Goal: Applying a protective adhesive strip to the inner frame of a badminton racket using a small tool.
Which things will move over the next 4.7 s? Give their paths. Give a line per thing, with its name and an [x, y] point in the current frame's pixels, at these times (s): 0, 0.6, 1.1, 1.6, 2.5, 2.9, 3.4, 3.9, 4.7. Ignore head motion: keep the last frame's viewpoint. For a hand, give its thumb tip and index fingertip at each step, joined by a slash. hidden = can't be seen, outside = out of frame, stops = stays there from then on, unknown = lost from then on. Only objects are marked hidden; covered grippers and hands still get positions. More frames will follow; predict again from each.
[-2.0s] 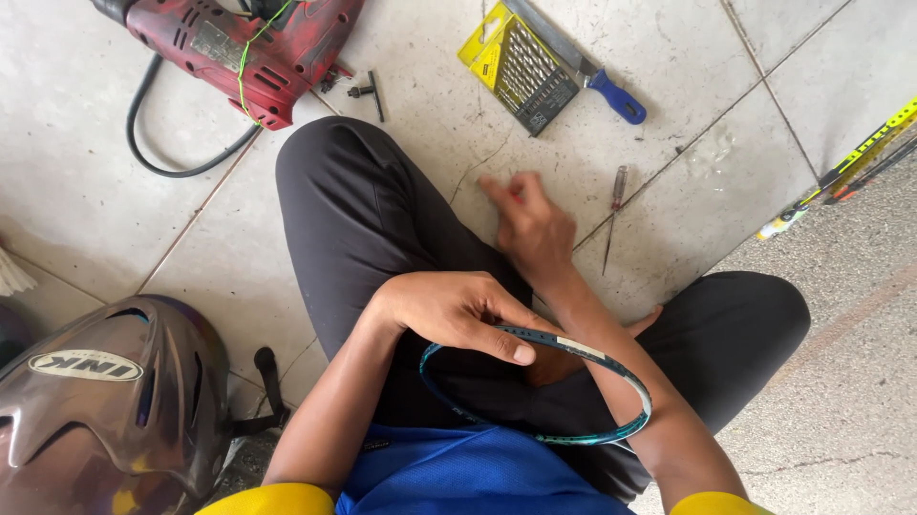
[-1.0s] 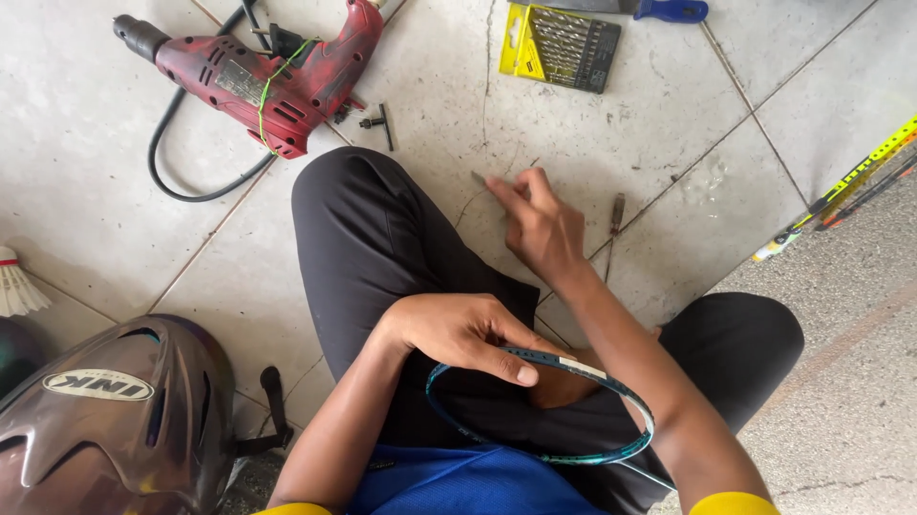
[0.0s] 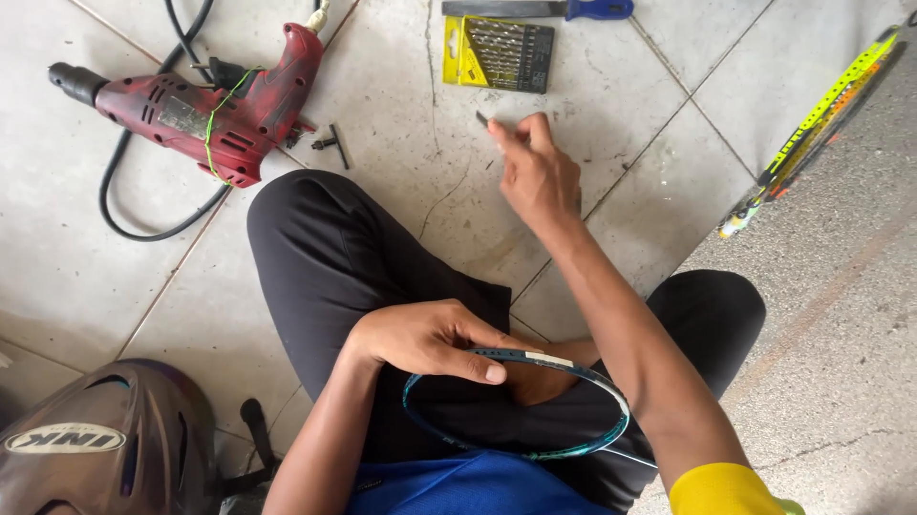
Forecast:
red utility knife: [491, 129] [556, 123] [572, 133] [542, 142] [551, 126] [587, 118] [603, 114] [608, 119] hidden
white adhesive strip: [549, 359] [544, 358] [541, 352] [536, 354] [533, 359] [530, 362] [532, 358] [528, 360] [539, 369]
right hand: [519, 147]/[499, 124] [562, 148]/[549, 121] [582, 154]/[565, 128] [562, 160]/[549, 133] [575, 139]/[558, 119] [591, 138]/[579, 108] [602, 134]/[588, 102] [610, 135]/[605, 105] [627, 212]/[630, 232]

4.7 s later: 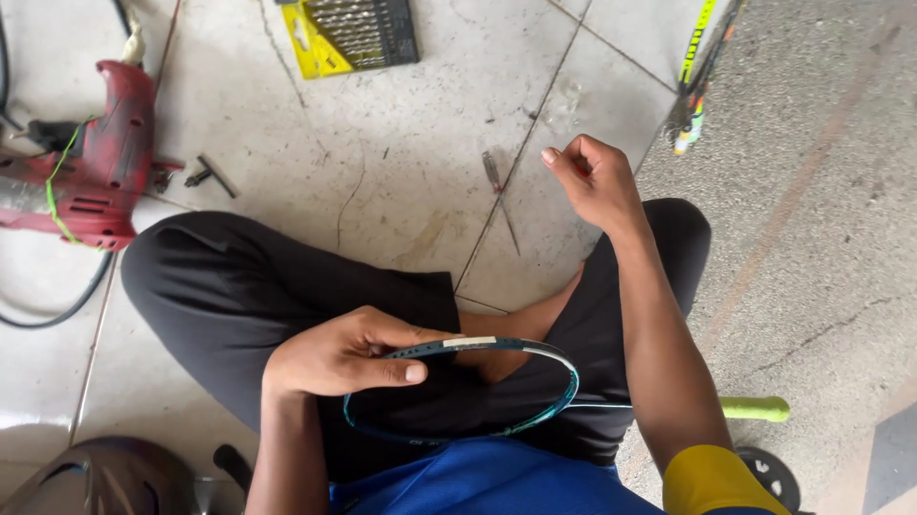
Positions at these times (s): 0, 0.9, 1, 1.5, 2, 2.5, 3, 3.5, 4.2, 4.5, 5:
teal badminton racket with green grip: [575, 381] [565, 368] [562, 367] [559, 367] [555, 369] [551, 370] [548, 369] [545, 368] [539, 368] [543, 372] [548, 369]
right hand: [550, 152]/[562, 172] [468, 229]/[450, 231] [466, 223]/[450, 224] [471, 218]/[459, 221] [461, 233]/[450, 236] [456, 232]/[446, 235] [462, 223]/[449, 224] [464, 242]/[449, 243] [465, 235]/[454, 240] [473, 229]/[463, 231] [468, 235]/[456, 240]

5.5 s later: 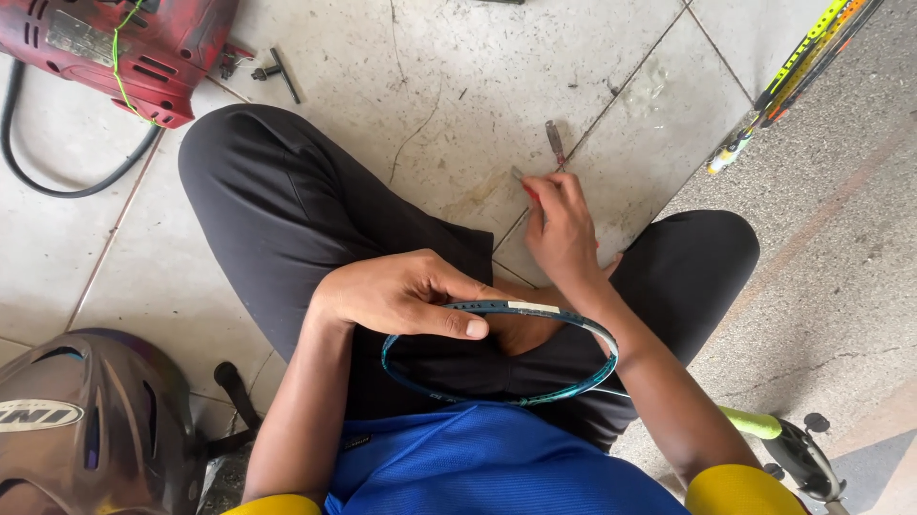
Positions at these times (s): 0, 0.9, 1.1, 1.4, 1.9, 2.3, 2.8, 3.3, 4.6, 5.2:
teal badminton racket with green grip: [613, 355] [616, 357] [614, 361] [615, 363] [614, 361] [611, 360] [607, 358] [604, 361] [603, 360] [605, 372]
red utility knife: [533, 195] [511, 193] [528, 191] [541, 199] [521, 211] [505, 206] [502, 204] [505, 182] [502, 190] [569, 170]
left hand: [475, 333]/[519, 307] [475, 338]/[518, 310] [475, 338]/[517, 313] [475, 339]/[517, 313] [476, 334]/[519, 308] [473, 335]/[516, 310] [477, 328]/[509, 311] [474, 327]/[507, 311] [472, 326]/[503, 309] [461, 318]/[497, 305]
right hand: [535, 200]/[521, 182] [516, 200]/[508, 190] [536, 196]/[526, 182] [551, 213]/[536, 181] [532, 221]/[526, 193] [512, 216]/[508, 211] [507, 212]/[505, 207] [510, 199]/[503, 191] [509, 206]/[506, 184] [580, 168]/[564, 167]

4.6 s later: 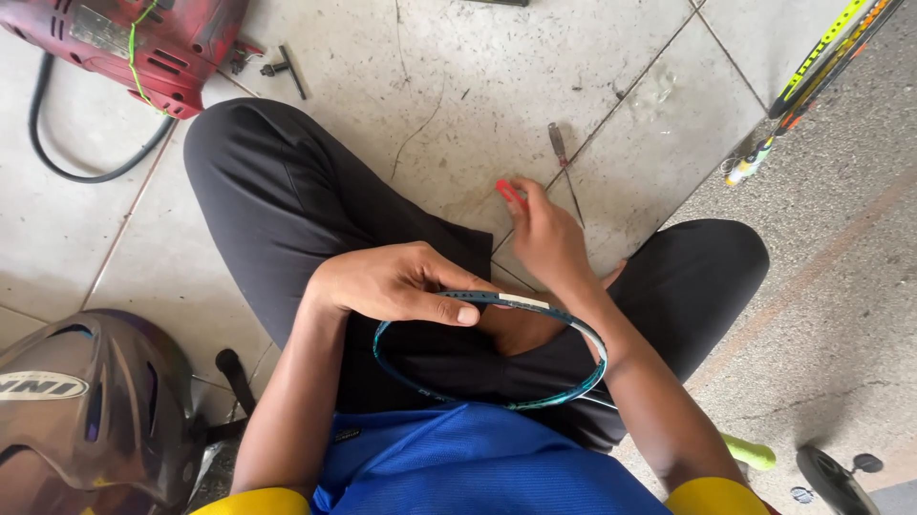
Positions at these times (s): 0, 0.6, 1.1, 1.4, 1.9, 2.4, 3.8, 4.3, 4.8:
teal badminton racket with green grip: [603, 359] [606, 373] [602, 376] [600, 371] [605, 373] [604, 373] [641, 426] outside outside
red utility knife: [512, 195] [578, 175] [640, 179] [640, 146] [620, 133] [622, 149] [633, 136] [709, 325] outside
white adhesive strip: [524, 300] [518, 300] [512, 294] [511, 287] [517, 290] [517, 290] [544, 357] [553, 453] outside
left hand: [473, 320]/[505, 306] [463, 312]/[499, 302] [463, 306]/[494, 299] [459, 298]/[482, 294] [471, 300]/[488, 299] [468, 301]/[484, 301] [481, 369]/[497, 367] [487, 442]/[517, 423] outside/[553, 509]
right hand: [518, 209]/[515, 188] [588, 173]/[572, 173] [649, 164]/[659, 138] [629, 169]/[636, 139] [626, 144]/[615, 148] [610, 168]/[616, 173] [633, 146]/[629, 137] [713, 327]/[696, 286] outside

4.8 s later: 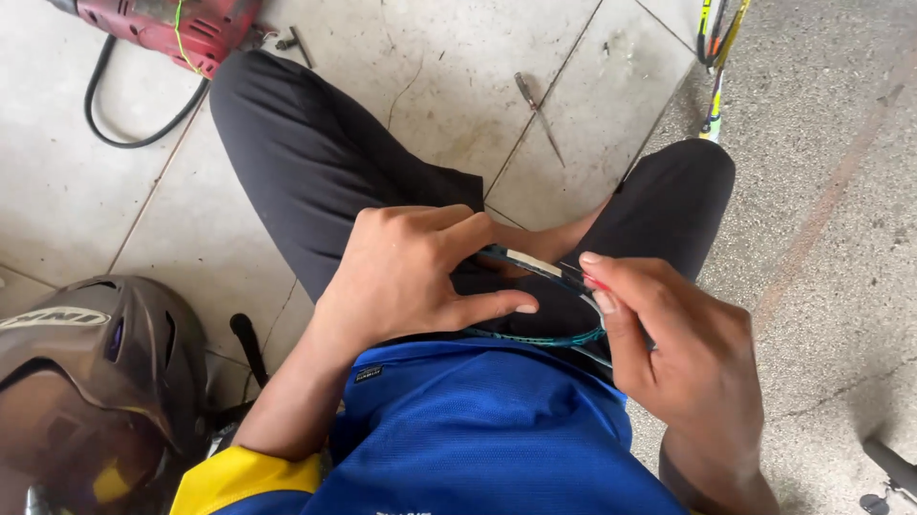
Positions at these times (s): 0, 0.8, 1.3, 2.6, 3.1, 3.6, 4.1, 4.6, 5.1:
teal badminton racket with green grip: [598, 326] [547, 327] [543, 326] [565, 328] [570, 326] [575, 331] [541, 317] [559, 319] [574, 324]
red utility knife: [599, 286] [548, 275] [537, 268] [599, 293] [577, 286] [580, 294] [586, 308] [585, 275] [572, 266]
white adhesive strip: [533, 263] [515, 257] [509, 251] [522, 257] [520, 258] [519, 273] [526, 284] [521, 279] [500, 290]
left hand: [535, 297]/[493, 255] [525, 294]/[475, 254] [525, 299]/[473, 252] [523, 298]/[484, 249] [521, 298]/[475, 254] [525, 313]/[458, 273] [526, 322]/[453, 288] [512, 310]/[495, 261] [480, 296]/[513, 276]
right hand: [596, 293]/[592, 260] [565, 287]/[533, 260] [562, 278]/[530, 251] [581, 294]/[554, 264] [584, 298]/[560, 271] [558, 291]/[547, 276] [545, 308]/[554, 291] [550, 294]/[554, 308] [549, 293]/[551, 309]

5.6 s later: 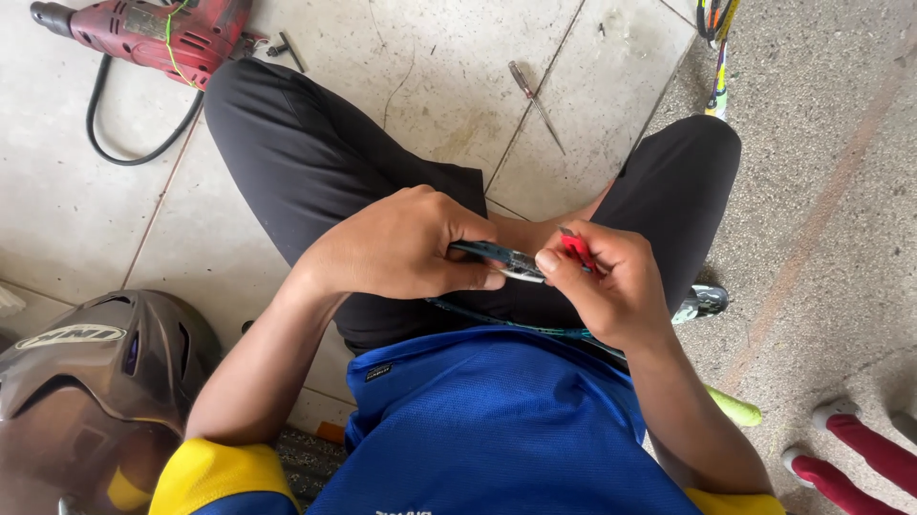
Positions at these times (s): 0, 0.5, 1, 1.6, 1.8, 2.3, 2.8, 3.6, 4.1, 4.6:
teal badminton racket with green grip: [580, 333] [591, 320] [589, 313] [584, 316] [581, 316] [522, 296] [503, 337] [470, 339] [485, 345] [487, 345]
red utility knife: [577, 250] [572, 236] [569, 222] [586, 217] [584, 229] [577, 272] [560, 315] [537, 334] [561, 338] [557, 333]
white adhesive strip: [521, 275] [540, 255] [523, 261] [500, 237] [499, 218] [491, 230] [491, 256] [501, 273] [483, 243] [480, 238]
left hand: [494, 279]/[507, 264] [508, 227]/[528, 251] [503, 250]/[515, 249] [489, 227]/[496, 229] [484, 217]/[494, 217] [475, 230]/[481, 225] [473, 263]/[477, 253] [469, 294]/[483, 267] [461, 259]/[462, 245] [457, 253]/[462, 234]
right hand: [539, 259]/[544, 282] [547, 234]/[546, 258] [546, 228]/[545, 253] [567, 228]/[546, 234] [562, 243]/[539, 237] [537, 285]/[525, 279] [530, 344]/[515, 336] [489, 353]/[516, 354] [519, 376]/[497, 352] [522, 375]/[493, 346]

